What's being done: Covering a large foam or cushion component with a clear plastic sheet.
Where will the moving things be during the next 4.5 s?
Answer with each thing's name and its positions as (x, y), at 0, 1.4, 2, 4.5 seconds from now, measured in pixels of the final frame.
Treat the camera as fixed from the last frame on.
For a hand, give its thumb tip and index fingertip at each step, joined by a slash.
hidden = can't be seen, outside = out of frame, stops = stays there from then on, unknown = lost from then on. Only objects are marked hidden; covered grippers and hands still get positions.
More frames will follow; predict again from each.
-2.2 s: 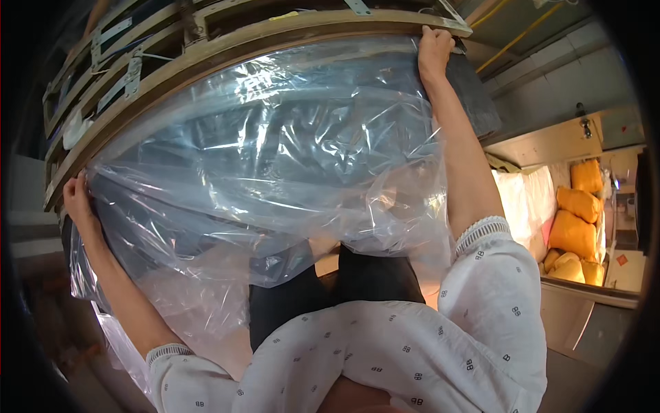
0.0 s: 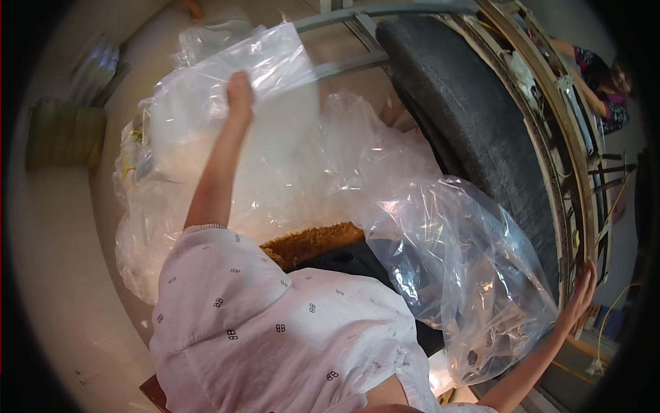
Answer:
clear plastic sheet: (242, 103) (541, 340) outside outside
left hand: (242, 72)/(244, 80) outside (502, 412)/outside (520, 379)/(515, 375)
right hand: (590, 275)/(591, 261) (517, 361)/(517, 329) unknown

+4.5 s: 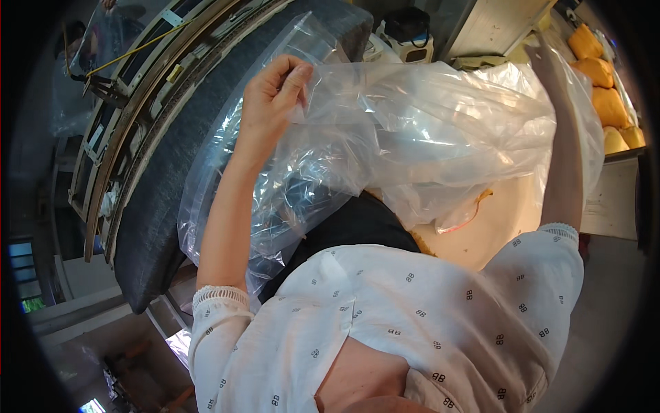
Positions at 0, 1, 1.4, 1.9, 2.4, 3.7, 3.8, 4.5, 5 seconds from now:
clear plastic sheet: (289, 181) (237, 208) (215, 209) (210, 203) (197, 212) (275, 195) (275, 196) (270, 192) (259, 211)
clear plastic sheet: (459, 129) (392, 126) (354, 138) (370, 128) (379, 139) (366, 146) (366, 147) (358, 142) (358, 140)
left hand: (306, 69)/(307, 82) (184, 248)/(188, 255) (156, 196)/(139, 176) (151, 151)/(153, 154) (49, 253)/(57, 273) (287, 100)/(280, 97) (286, 101)/(280, 98) (284, 99)/(285, 94) (145, 123)/(153, 111)
right hand: (524, 44)/(529, 31) (286, 169)/(280, 169) (295, 169)/(291, 167) (318, 166)/(317, 164) (314, 60)/(305, 56) (301, 108)/(300, 106) (302, 107)/(301, 106) (304, 100)/(305, 101) (388, 94)/(389, 90)

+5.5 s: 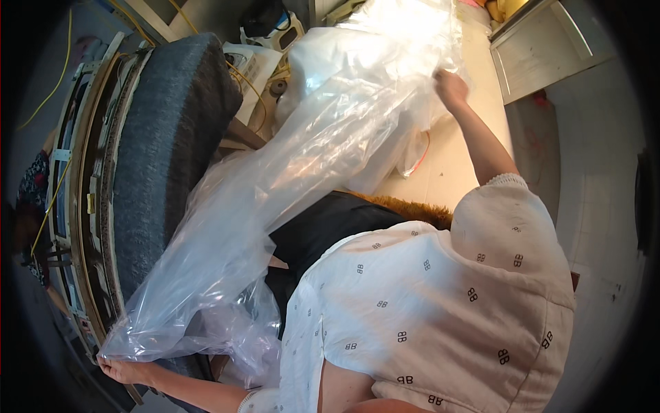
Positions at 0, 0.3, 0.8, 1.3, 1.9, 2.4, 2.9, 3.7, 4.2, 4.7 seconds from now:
clear plastic sheet: (222, 320) (222, 327) (234, 340) (252, 351) (284, 365) (268, 333) (237, 321) (190, 316) (226, 282) (195, 255)
clear plastic sheet: (309, 155) (314, 173) (294, 203) (260, 182) (231, 178) (197, 271) (196, 190) (176, 176) (163, 166) hidden
left hand: (100, 357)/(98, 353) (110, 345)/(109, 339) (118, 377)/(115, 377) (157, 388)/(157, 391) outside (171, 408)/(174, 409) (152, 382)/(154, 383) (144, 370)/(144, 367) (159, 386)/(160, 384) (153, 384)/(153, 384)
right hand: (440, 83)/(438, 80) (452, 141)/(451, 118) (444, 143)/(440, 134) outside (174, 62)/(170, 51) (121, 113)/(123, 114) (224, 177)/(216, 169) unknown

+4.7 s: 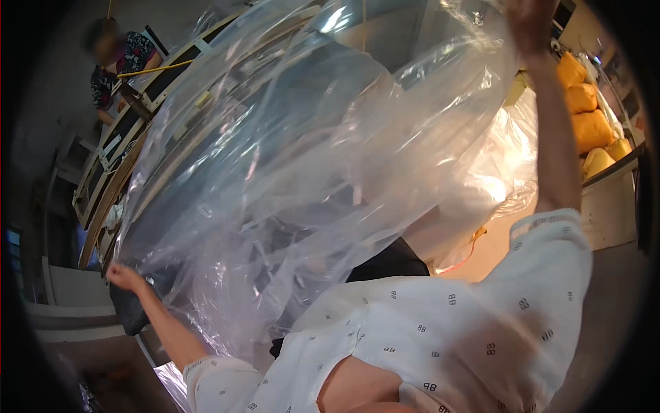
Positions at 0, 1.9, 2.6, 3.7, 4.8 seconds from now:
clear plastic sheet: (299, 196) (246, 242) (237, 228) (269, 243) (253, 240)
left hand: (113, 265)/(112, 265) (106, 277)/(105, 277) (107, 255)/(110, 260) (96, 295)/(90, 298) (119, 350)/(120, 350)
right hand: outside (359, 32)/(360, 25) (336, 32)/(343, 30) (364, 51)/(359, 63) (318, 110)/(315, 103)

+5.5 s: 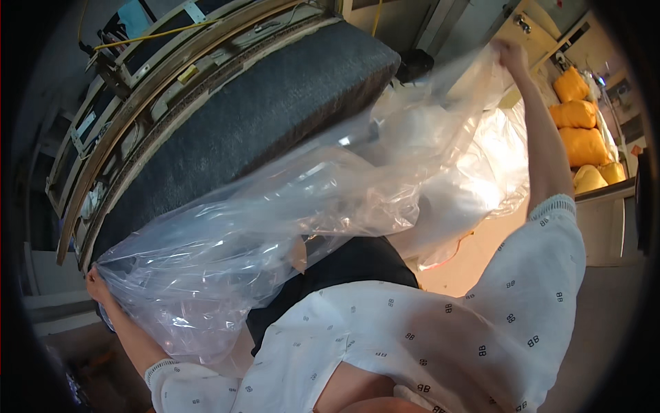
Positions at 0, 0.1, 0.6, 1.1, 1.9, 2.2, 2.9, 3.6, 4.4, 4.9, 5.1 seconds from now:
clear plastic sheet: (227, 268) (227, 266) (248, 283) (254, 271) (223, 265) (218, 258) (263, 237) (268, 218) (270, 222) (241, 215) (239, 202)
clear plastic sheet: (340, 186) (322, 143) (285, 152) (251, 178) (289, 120) (275, 105) (280, 103) hidden hidden hidden hidden
left hand: (92, 267)/(92, 270) (93, 274)/(94, 277) (97, 314)/(99, 316) (86, 277)/(86, 282) (88, 262)/(88, 266) (90, 267)/(91, 269) (93, 254)/(94, 256) (98, 299)/(97, 300) (111, 356)/(110, 352) (83, 305)/(83, 302) (86, 277)/(86, 279)
right hand: (498, 44)/(495, 43) (482, 1)/outside (343, 48)/(346, 32) (319, 97)/(319, 109) (297, 227)/(296, 208) (344, 183)/(337, 165) (500, 112)/(490, 108) (354, 72)/(357, 45) (331, 49)/(334, 46) (336, 2)/(336, 1) (332, 19)/(333, 18)

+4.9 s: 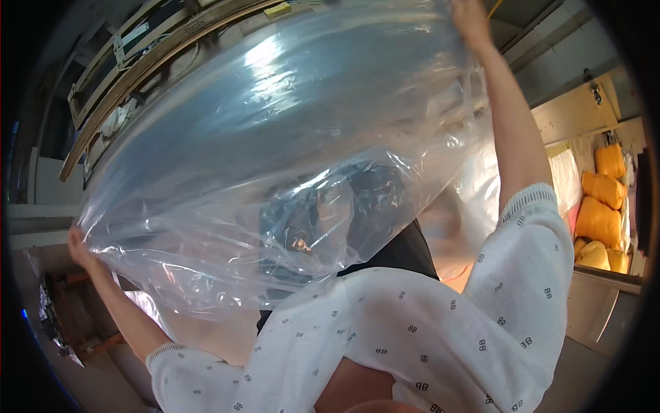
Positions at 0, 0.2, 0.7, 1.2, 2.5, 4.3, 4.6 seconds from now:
clear plastic sheet: (294, 181) (290, 164) (278, 152) (285, 147) (339, 187) (397, 187) (315, 164)
left hand: (78, 226)/(79, 223) (89, 196)/(89, 197) (89, 173)/(89, 177) (85, 183)/(91, 182) (302, 123)/(304, 131) (157, 134)/(160, 129) (107, 223)/(107, 220)
right hand: (457, 5)/(456, 3) (440, 17)/(441, 16) (430, 10)/(435, 9) (444, 7)/(450, 8) (439, 61)/(443, 44) unknown

